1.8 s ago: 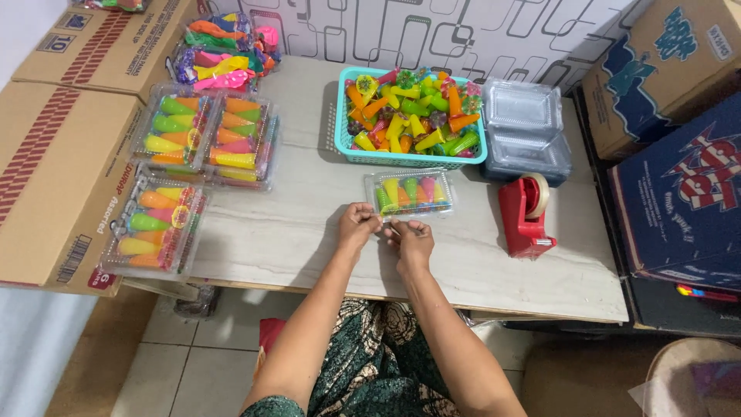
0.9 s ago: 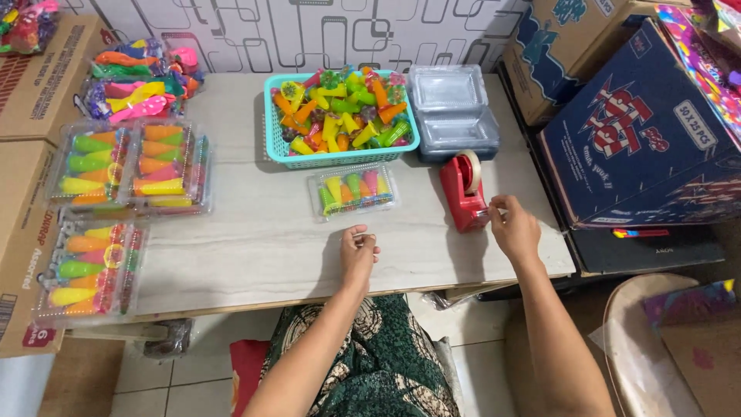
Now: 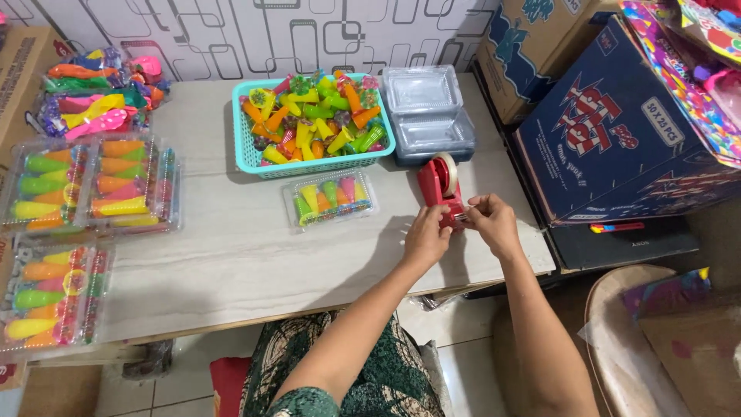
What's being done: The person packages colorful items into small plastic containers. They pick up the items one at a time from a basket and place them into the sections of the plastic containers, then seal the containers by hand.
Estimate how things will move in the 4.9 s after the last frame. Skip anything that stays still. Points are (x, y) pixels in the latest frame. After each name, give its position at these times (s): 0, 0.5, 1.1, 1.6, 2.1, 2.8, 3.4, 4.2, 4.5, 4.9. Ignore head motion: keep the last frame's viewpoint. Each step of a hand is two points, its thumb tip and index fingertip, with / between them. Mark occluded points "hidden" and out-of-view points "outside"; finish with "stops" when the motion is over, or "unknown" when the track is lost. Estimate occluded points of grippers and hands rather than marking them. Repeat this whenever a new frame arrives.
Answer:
left hand: (448, 229)/(448, 210) (450, 226)/(451, 215) (453, 226)/(452, 215) (426, 231)/(420, 221) (351, 213)/(352, 217) (355, 214)/(359, 221) stops
right hand: (466, 210)/(469, 204) (469, 219)/(477, 216) (467, 221)/(479, 219) (458, 238)/(468, 236) (386, 218)/(395, 211) (369, 213)/(382, 205) (371, 213)/(387, 206) (371, 216)/(382, 204) (370, 215)/(385, 206) (382, 217)/(389, 214)

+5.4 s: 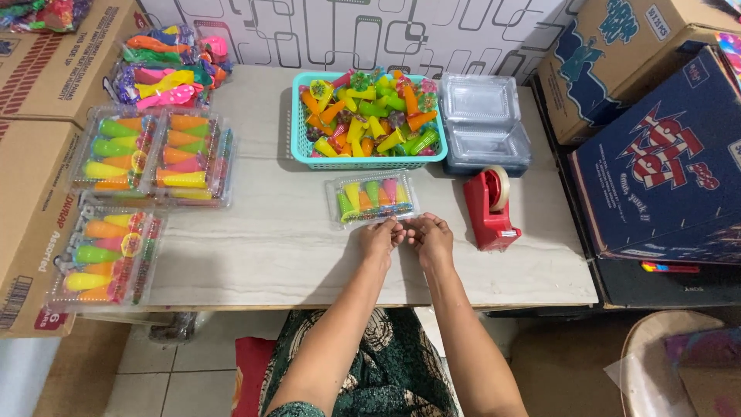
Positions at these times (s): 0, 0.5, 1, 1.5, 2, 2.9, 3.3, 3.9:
left hand: (396, 218)/(398, 225) (396, 217)/(399, 225) (394, 225)/(393, 226) (332, 220)/(323, 210) (336, 218)/(336, 214) (335, 219)/(336, 215) (334, 219)/(336, 215) (335, 205)/(333, 204)
right hand: (419, 218)/(425, 216) (410, 216)/(425, 214) (418, 210)/(431, 211) (417, 201)/(419, 199) stops

